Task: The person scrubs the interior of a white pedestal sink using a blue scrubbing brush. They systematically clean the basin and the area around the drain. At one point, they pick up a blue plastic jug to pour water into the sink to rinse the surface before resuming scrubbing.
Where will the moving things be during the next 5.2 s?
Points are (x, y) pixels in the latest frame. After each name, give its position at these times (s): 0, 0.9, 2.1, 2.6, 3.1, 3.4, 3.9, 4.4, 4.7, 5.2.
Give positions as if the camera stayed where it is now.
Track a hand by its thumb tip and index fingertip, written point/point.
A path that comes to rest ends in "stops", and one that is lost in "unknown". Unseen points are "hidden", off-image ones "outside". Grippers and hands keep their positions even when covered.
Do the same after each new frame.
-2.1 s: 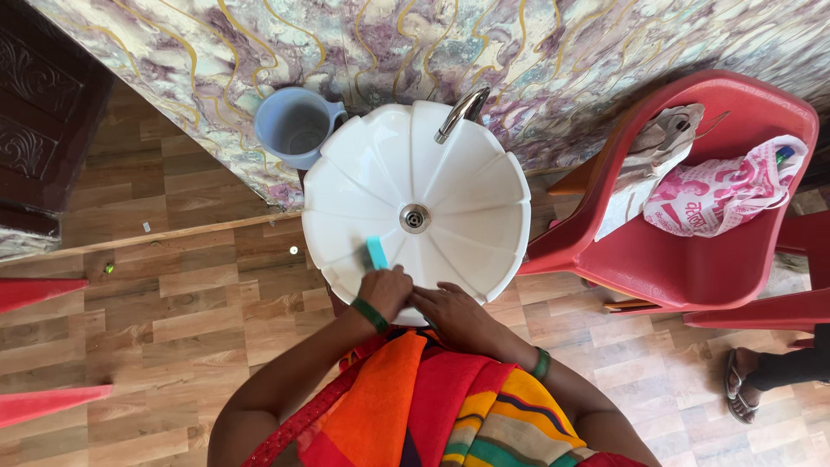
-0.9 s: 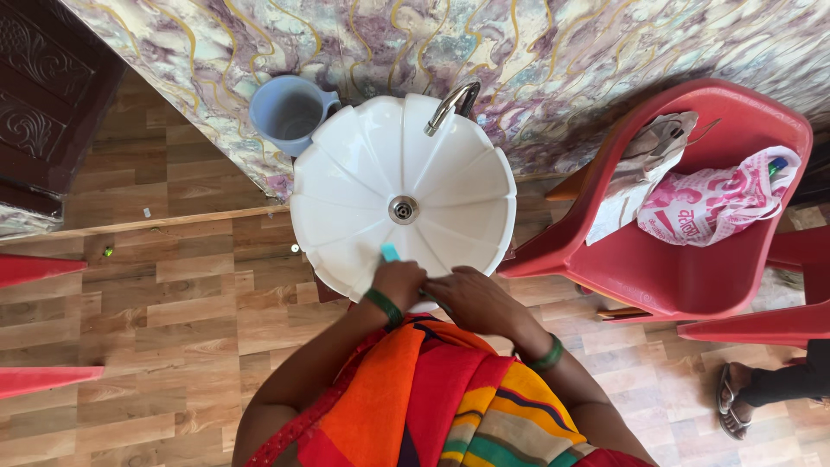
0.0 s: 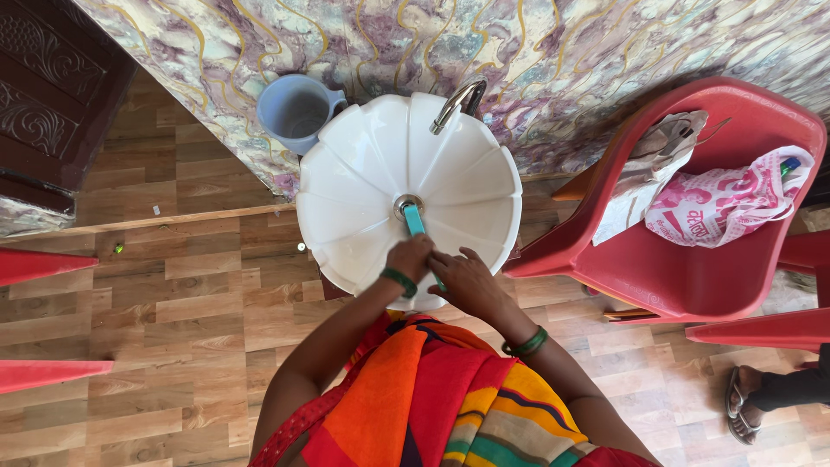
turquoise scrubbing brush: (414, 223) (455, 227) (449, 235) (431, 256) (414, 239) (412, 238) (415, 253) (400, 250) (379, 224) (388, 243)
left hand: (433, 258)/(432, 252) (465, 254)/(472, 247) (470, 267)/(472, 261) (450, 284)/(448, 283) (439, 268)/(437, 268) (433, 264)/(430, 264) (438, 285)/(432, 284) (427, 289)/(422, 283) (409, 257)/(403, 258) (414, 272)/(409, 273)
right hand: (430, 292)/(430, 265) (444, 279)/(457, 265) (458, 282)/(466, 275) (448, 300)/(456, 289) (435, 274)/(437, 267) (426, 278)/(434, 267) (426, 305)/(436, 295) (414, 294)/(424, 287) (399, 261)/(403, 259) (405, 283)/(412, 280)

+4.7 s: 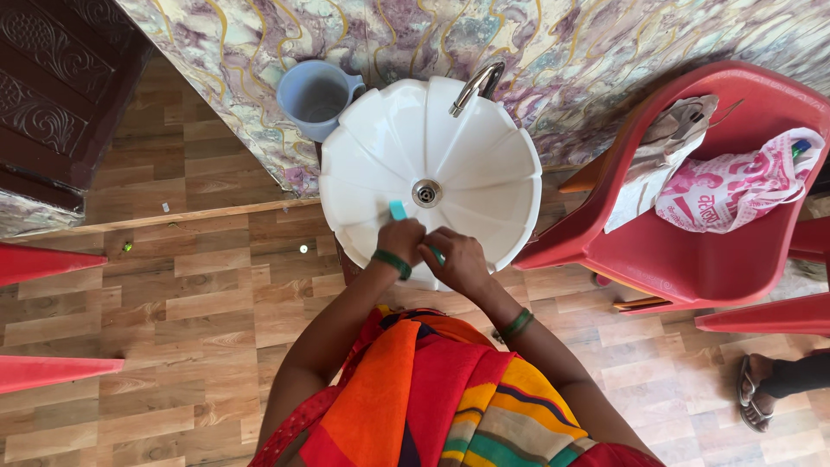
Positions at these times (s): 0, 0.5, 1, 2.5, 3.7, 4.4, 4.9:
turquoise scrubbing brush: (398, 213) (407, 231) (428, 244) (429, 223) (433, 227) (440, 228) (430, 213)
left hand: (427, 247)/(421, 247) (432, 261)/(427, 263) (449, 275)/(444, 275) (449, 243)/(445, 244) (450, 255)/(446, 255) (455, 259)/(451, 259) (441, 244)/(442, 242)
right hand: (421, 247)/(425, 246) (428, 270)/(434, 266) (444, 290)/(452, 283) (453, 254)/(458, 251) (450, 262)/(457, 259) (453, 271)/(461, 265) (440, 256)/(449, 248)

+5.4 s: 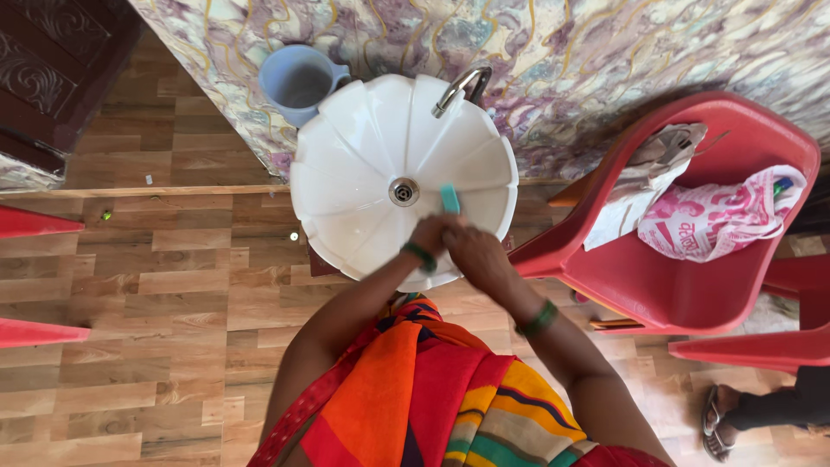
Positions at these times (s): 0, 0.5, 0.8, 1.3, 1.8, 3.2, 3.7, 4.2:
turquoise scrubbing brush: (450, 202) (455, 184) (465, 180) (411, 201) (384, 214) (353, 143) (393, 158) (432, 168)
left hand: (456, 232)/(461, 226) (455, 219)/(464, 201) (467, 213)/(473, 201) (427, 232)/(424, 229) (411, 242)/(404, 241) (368, 185)/(370, 177) (404, 201)/(408, 195) (431, 216)/(443, 201)
right hand: (462, 249)/(455, 244) (466, 241)/(458, 231) (478, 226)/(466, 225) (441, 250)/(426, 241) (432, 263)/(415, 250) (390, 221)/(377, 196) (417, 228)/(405, 204) (440, 235)/(433, 215)

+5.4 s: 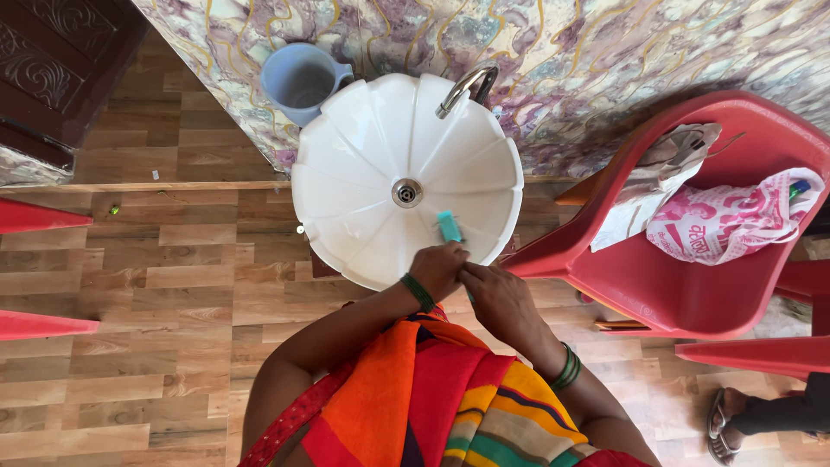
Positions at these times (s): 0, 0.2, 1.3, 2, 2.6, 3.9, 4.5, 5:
turquoise scrubbing brush: (450, 230) (420, 193) (356, 221) (360, 226) (385, 220) (416, 221) (450, 210) (455, 222)
left hand: (460, 267)/(461, 257) (436, 227)/(435, 226) (381, 254)/(379, 257) (381, 259)/(379, 260) (405, 250)/(402, 248) (431, 250)/(430, 249) (452, 239)/(458, 231) (456, 252)/(462, 247)
right hand: (475, 286)/(463, 273) (451, 248)/(437, 237) (405, 287)/(389, 263) (406, 291)/(391, 269) (425, 276)/(408, 263) (445, 274)/(434, 266) (460, 261)/(454, 255) (468, 277)/(459, 266)

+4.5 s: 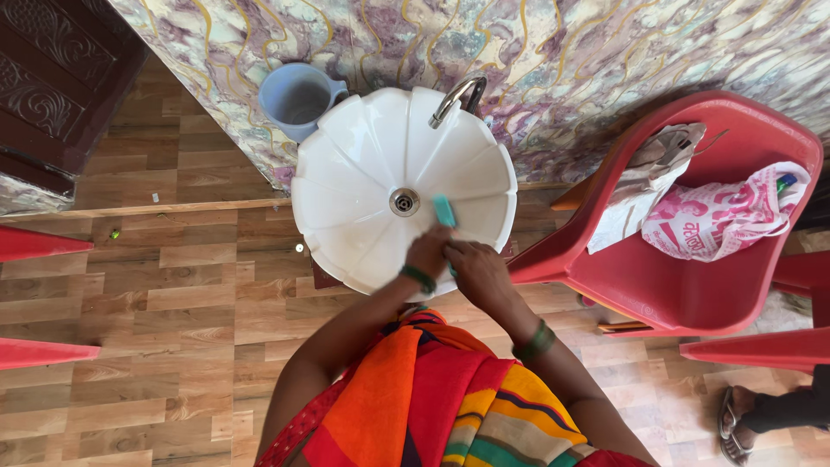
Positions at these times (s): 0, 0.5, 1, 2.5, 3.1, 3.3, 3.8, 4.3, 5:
turquoise scrubbing brush: (445, 213) (450, 224) (405, 150) (371, 204) (369, 216) (358, 187) (380, 234) (404, 246) (416, 236)
left hand: (448, 242)/(454, 234) (453, 254)/(459, 249) (408, 194)/(412, 184) (386, 247)/(388, 236) (385, 251)/(388, 247) (377, 224)/(378, 221) (397, 276)/(395, 272) (418, 284)/(417, 278) (430, 277)/(427, 272)
right hand: (456, 261)/(450, 256) (464, 276)/(455, 266) (422, 223)/(412, 202) (406, 272)/(391, 252) (402, 274)/(391, 258) (393, 252)/(381, 233) (412, 294)/(406, 283) (434, 301)/(426, 294) (447, 284)/(437, 283)

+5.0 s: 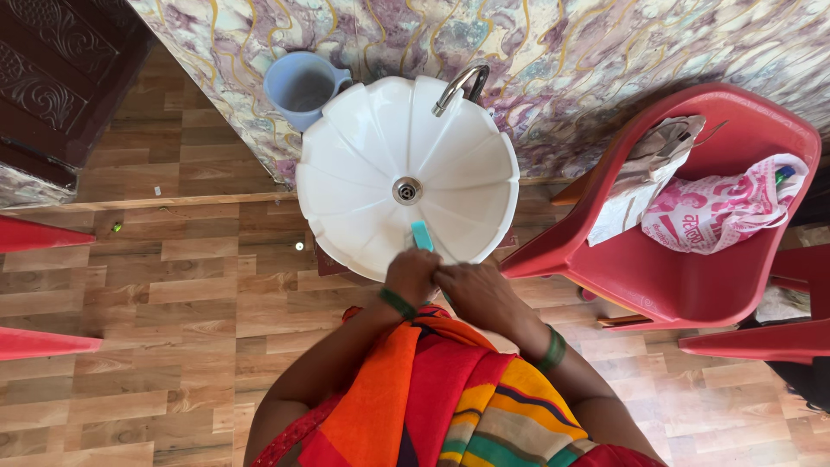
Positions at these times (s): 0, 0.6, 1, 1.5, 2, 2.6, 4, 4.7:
turquoise scrubbing brush: (423, 237) (434, 240) (428, 224) (442, 204) (446, 185) (438, 208) (414, 215) (399, 239)
left hand: (436, 278)/(433, 273) (444, 272)/(447, 267) (438, 251)/(443, 245) (446, 233)/(451, 226) (448, 220)/(455, 208) (444, 238)/(448, 231) (426, 249)/(425, 244) (423, 274)/(417, 267)
right hand: (455, 287)/(445, 285) (456, 289)/(452, 288) (453, 268)/(442, 265) (458, 251)/(450, 250) (461, 238)/(451, 230) (459, 258)/(450, 255) (441, 263)/(431, 261) (445, 284)/(428, 277)

